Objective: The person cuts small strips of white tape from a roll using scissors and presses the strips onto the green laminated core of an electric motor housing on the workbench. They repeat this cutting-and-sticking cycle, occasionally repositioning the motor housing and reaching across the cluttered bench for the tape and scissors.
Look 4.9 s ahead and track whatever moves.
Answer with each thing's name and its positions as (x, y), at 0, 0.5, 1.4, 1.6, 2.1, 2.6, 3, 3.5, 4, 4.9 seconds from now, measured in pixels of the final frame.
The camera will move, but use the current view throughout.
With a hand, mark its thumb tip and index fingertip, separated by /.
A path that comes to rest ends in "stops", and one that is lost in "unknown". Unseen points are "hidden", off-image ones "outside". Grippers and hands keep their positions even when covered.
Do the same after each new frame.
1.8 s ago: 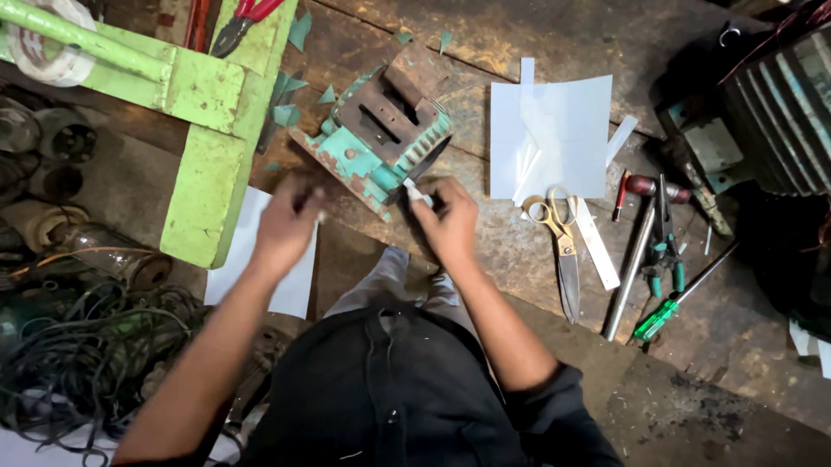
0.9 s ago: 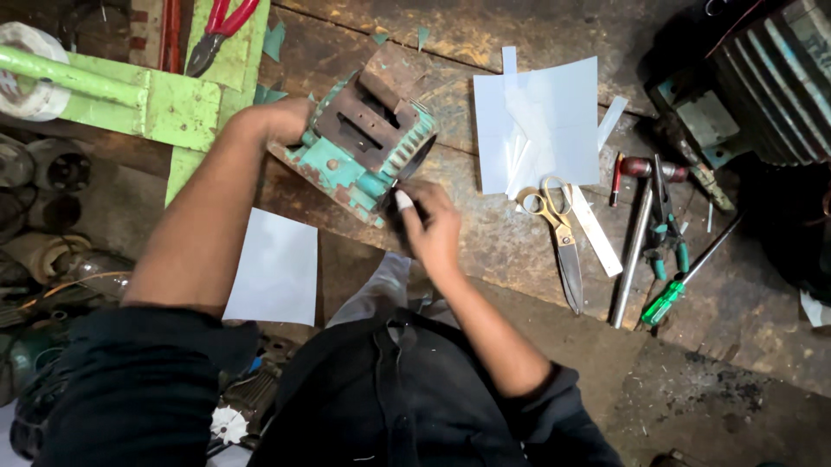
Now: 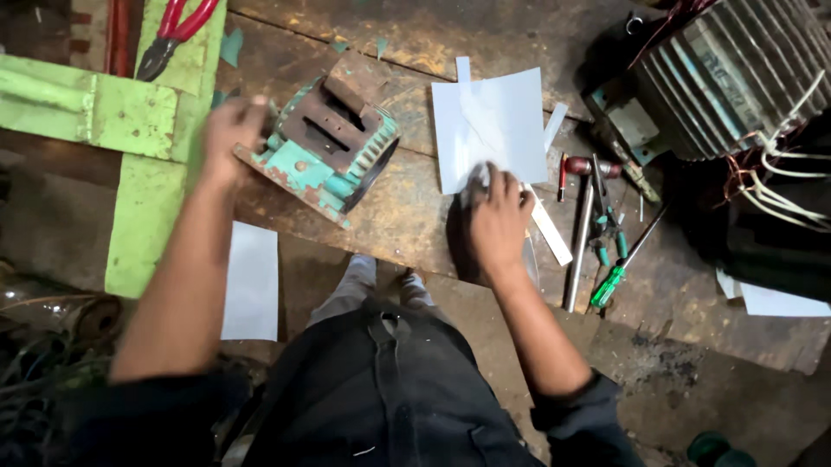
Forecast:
brass-handled scissors: (530, 253) (530, 253) (530, 253) (530, 253) (530, 253) (530, 253) (530, 253) (530, 253) (530, 253) (493, 233)
white insulation paper strip: hidden (439, 248) (479, 324) (478, 337) (442, 336) (414, 327) (415, 334) (437, 329) (477, 263) (444, 231)
left hand: (263, 95)/(265, 107) (408, 288)/(400, 274) (484, 299)/(487, 292) (487, 321)/(489, 301) (440, 338)/(433, 323) (403, 338)/(409, 315) (411, 331)/(413, 321) (436, 343)/(434, 321) (468, 269)/(467, 258) (456, 277)/(462, 254)
right hand: (470, 203)/(479, 173) (451, 289)/(442, 269) (503, 318)/(510, 305) (508, 320)/(505, 307) (465, 333)/(465, 326) (437, 338)/(445, 319) (430, 366)/(432, 347) (456, 342)/(458, 329) (498, 279)/(507, 251) (497, 243)/(503, 221)

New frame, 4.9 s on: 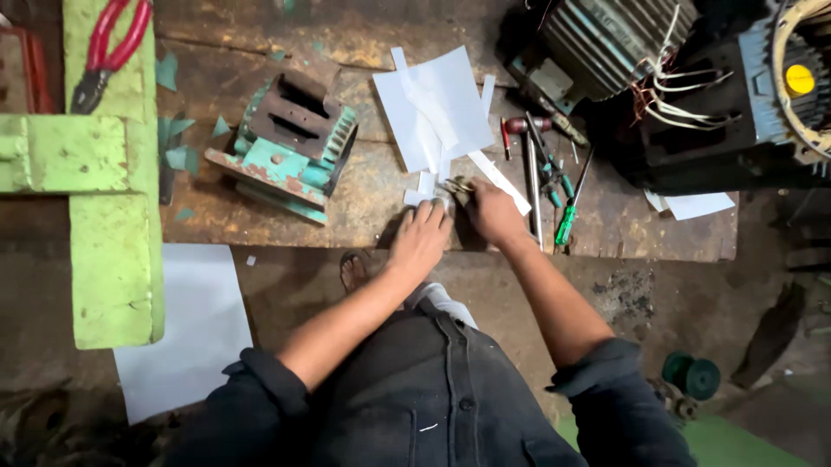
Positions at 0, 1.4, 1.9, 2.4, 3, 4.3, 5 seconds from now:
brass-handled scissors: (465, 191) (460, 215) (475, 191) (487, 190) stops
white insulation paper strip: (422, 198) (419, 201) (422, 196) (426, 199) (362, 163) hidden hidden
left hand: (442, 237)/(443, 215) (426, 242)/(435, 215) (438, 231)/(446, 220) (411, 199)/(408, 183) (316, 261)/(303, 250) (249, 114)/(255, 103) (265, 117)/(281, 121)
right hand: (471, 196)/(471, 177) (454, 218)/(462, 203) (474, 197)/(484, 183) (427, 217)/(431, 185) (351, 164)/(353, 155) (345, 169)/(350, 159) (412, 220)/(418, 183)

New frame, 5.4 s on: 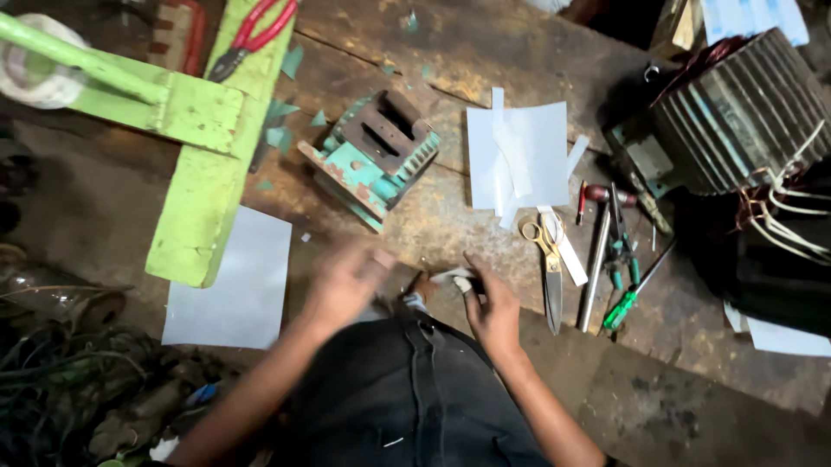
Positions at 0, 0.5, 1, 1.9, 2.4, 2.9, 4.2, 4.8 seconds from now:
brass-handled scissors: (551, 261) (551, 261) (551, 261) (551, 261) (551, 261) (551, 261) (508, 276) (522, 295)
white insulation paper strip: (448, 275) (445, 290) (456, 264) (423, 294) (436, 304) (438, 313) (468, 250) (494, 258)
left hand: (388, 257)/(382, 247) (432, 282)/(437, 274) (451, 274)/(457, 257) (407, 307)/(417, 273) (421, 304)/(430, 294) (443, 304)/(450, 287) (463, 293)/(479, 267) (478, 283)/(498, 278)
right hand: (466, 287)/(463, 265) (464, 309)/(458, 288) (475, 280)/(480, 263) (461, 300)/(468, 276) (454, 328)/(459, 310) (461, 314)/(465, 301) (495, 277)/(500, 262) (509, 272)/(499, 279)

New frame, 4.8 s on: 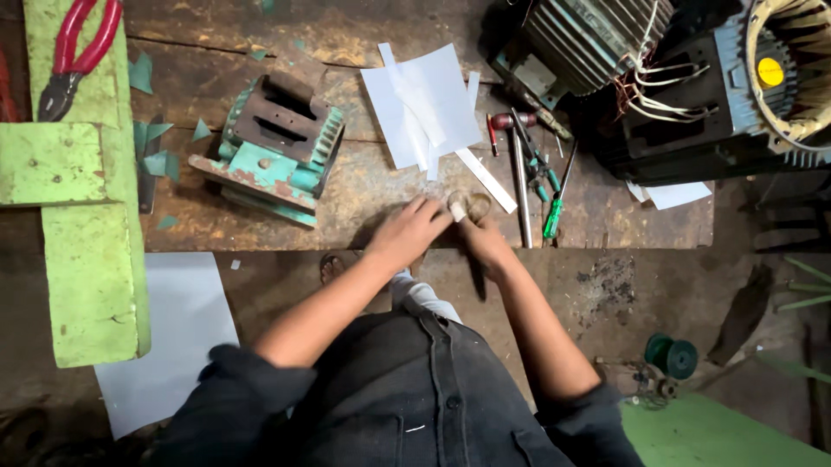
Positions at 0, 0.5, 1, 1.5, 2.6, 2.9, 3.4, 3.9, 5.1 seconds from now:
green motor housing: (273, 145) (273, 145) (273, 145) (273, 145) (273, 145) (273, 145) (273, 145) (273, 145) (326, 138)
brass-handled scissors: (473, 227) (504, 230) (453, 209) (453, 199) (475, 182) stops
white insulation paper strip: (439, 201) (452, 211) (411, 199) (412, 200) (358, 160) hidden hidden hidden hidden
left hand: (432, 229)/(448, 217) (451, 214)/(445, 206) (420, 237)/(427, 212) (425, 233)/(430, 218) (335, 251)/(322, 242) (316, 265)/(304, 256) (304, 256)/(291, 246) (250, 200)/(214, 166) (250, 152)/(241, 145)
right hand: (455, 210)/(448, 220) (469, 222)/(468, 212) (445, 214)/(451, 193) (446, 204)/(445, 189) (351, 167)/(351, 148) (339, 156)/(346, 144) (344, 169)/(350, 150) (343, 170)/(343, 155) (384, 151)/(386, 145)

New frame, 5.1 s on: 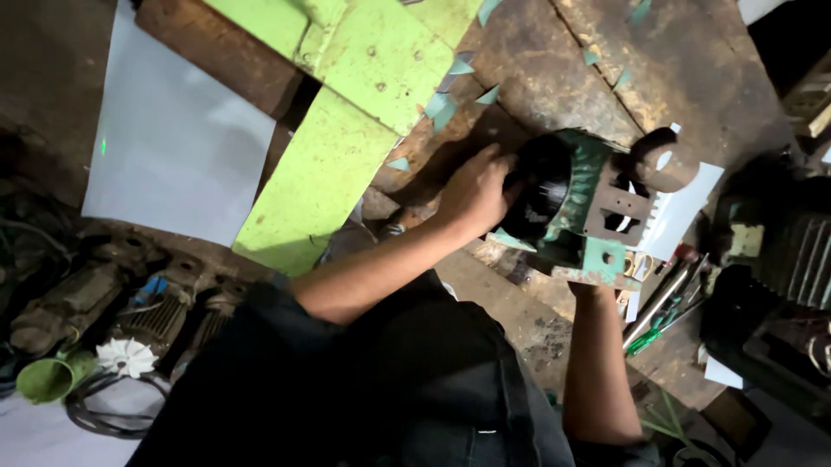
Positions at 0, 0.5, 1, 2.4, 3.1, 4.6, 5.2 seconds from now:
green motor housing: (584, 205) (560, 204) stops
white insulation paper strip: hidden hidden (596, 268) (618, 368) (590, 340) (589, 355) (606, 322)
left hand: (525, 178)/(517, 159) (527, 165)/(519, 153) (470, 186)/(464, 181) (658, 428)/(654, 407) (620, 399)/(643, 372) (622, 389)/(613, 374) (626, 349)/(628, 339)
right hand: (591, 225)/(590, 215) (563, 251)/(583, 239) (563, 311)/(589, 288) (651, 413)/(657, 407) (621, 386)/(635, 366) (608, 389)/(610, 382) (623, 354)/(630, 345)

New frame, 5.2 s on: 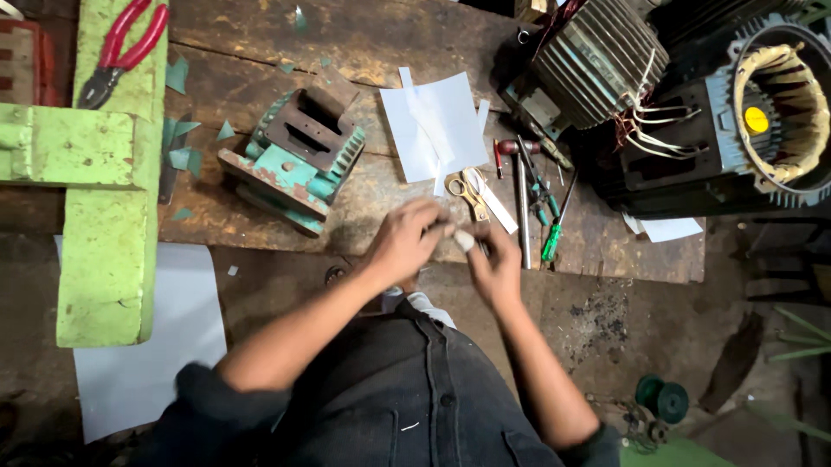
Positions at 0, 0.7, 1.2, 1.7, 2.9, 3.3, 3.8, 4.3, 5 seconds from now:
brass-handled scissors: (474, 205) (450, 224) (468, 209) (497, 245) (440, 221) (465, 194) (476, 206) stops
white insulation paper strip: (451, 230) (410, 214) (402, 211) (449, 227) (405, 214) (393, 216) (375, 220) (356, 168) hidden
left hand: (442, 231)/(440, 222) (419, 256)/(425, 227) (423, 242)/(434, 230) (445, 238)/(432, 225) (418, 251)/(422, 231) (425, 224)/(431, 210) (369, 222)/(363, 211) (308, 268)/(296, 260) (276, 241)/(264, 232)
right hand: (463, 241)/(464, 230) (443, 230)/(447, 218) (461, 210)/(463, 194) (463, 235)/(461, 227) (442, 220)/(442, 210) (465, 208)/(481, 184) (390, 235)/(387, 205) (350, 175)/(352, 160) (356, 191)/(357, 171)

